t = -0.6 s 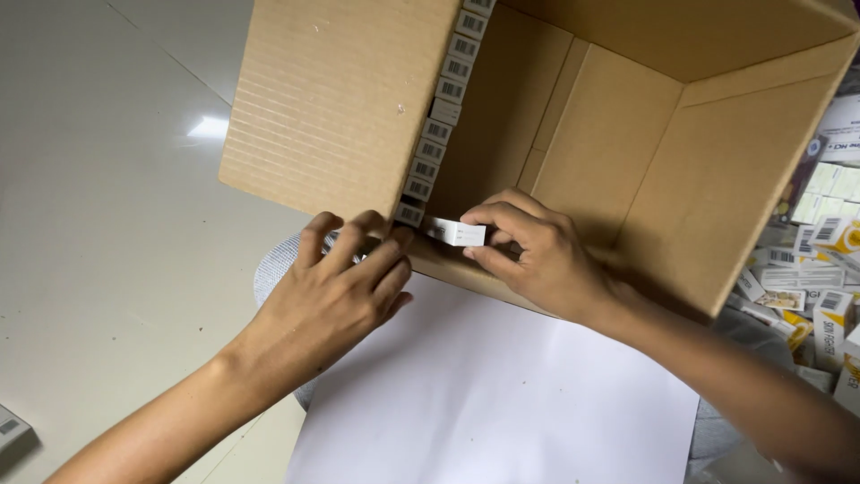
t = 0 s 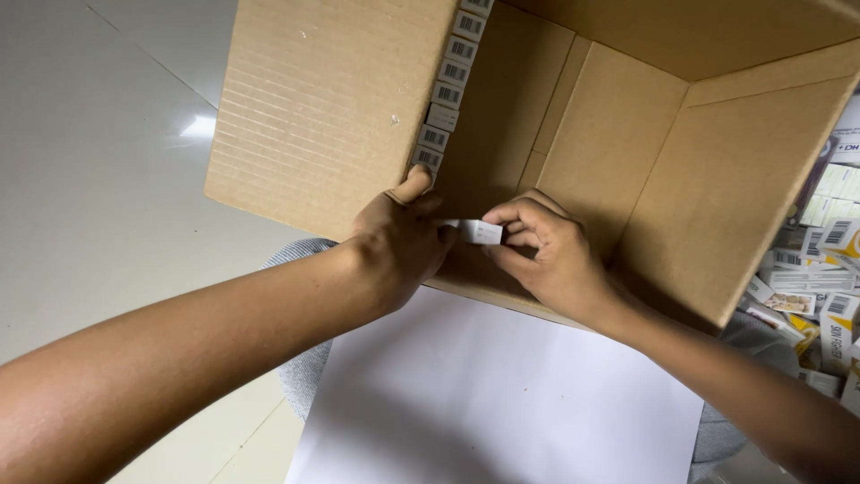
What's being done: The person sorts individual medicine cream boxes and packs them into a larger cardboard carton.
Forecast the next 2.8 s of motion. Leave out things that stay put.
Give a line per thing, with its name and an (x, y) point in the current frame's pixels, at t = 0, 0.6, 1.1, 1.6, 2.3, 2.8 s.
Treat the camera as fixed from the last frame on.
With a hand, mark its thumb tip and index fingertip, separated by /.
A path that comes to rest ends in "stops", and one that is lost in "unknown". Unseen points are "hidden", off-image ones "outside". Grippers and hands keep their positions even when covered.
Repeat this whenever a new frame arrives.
small white medicine cream box: (472, 233) (472, 247) (476, 253) (453, 251) (463, 215) (466, 213)
left hand: (401, 269)/(430, 231) (401, 260)/(430, 214) (416, 250)/(434, 203) (417, 240)/(435, 191) (399, 247)/(393, 239) (388, 221)/(408, 176)
right hand: (491, 246)/(485, 223) (487, 262)/(479, 229) (511, 268)/(498, 244) (471, 266)/(461, 237) (482, 230)/(472, 199) (505, 224)/(491, 195)

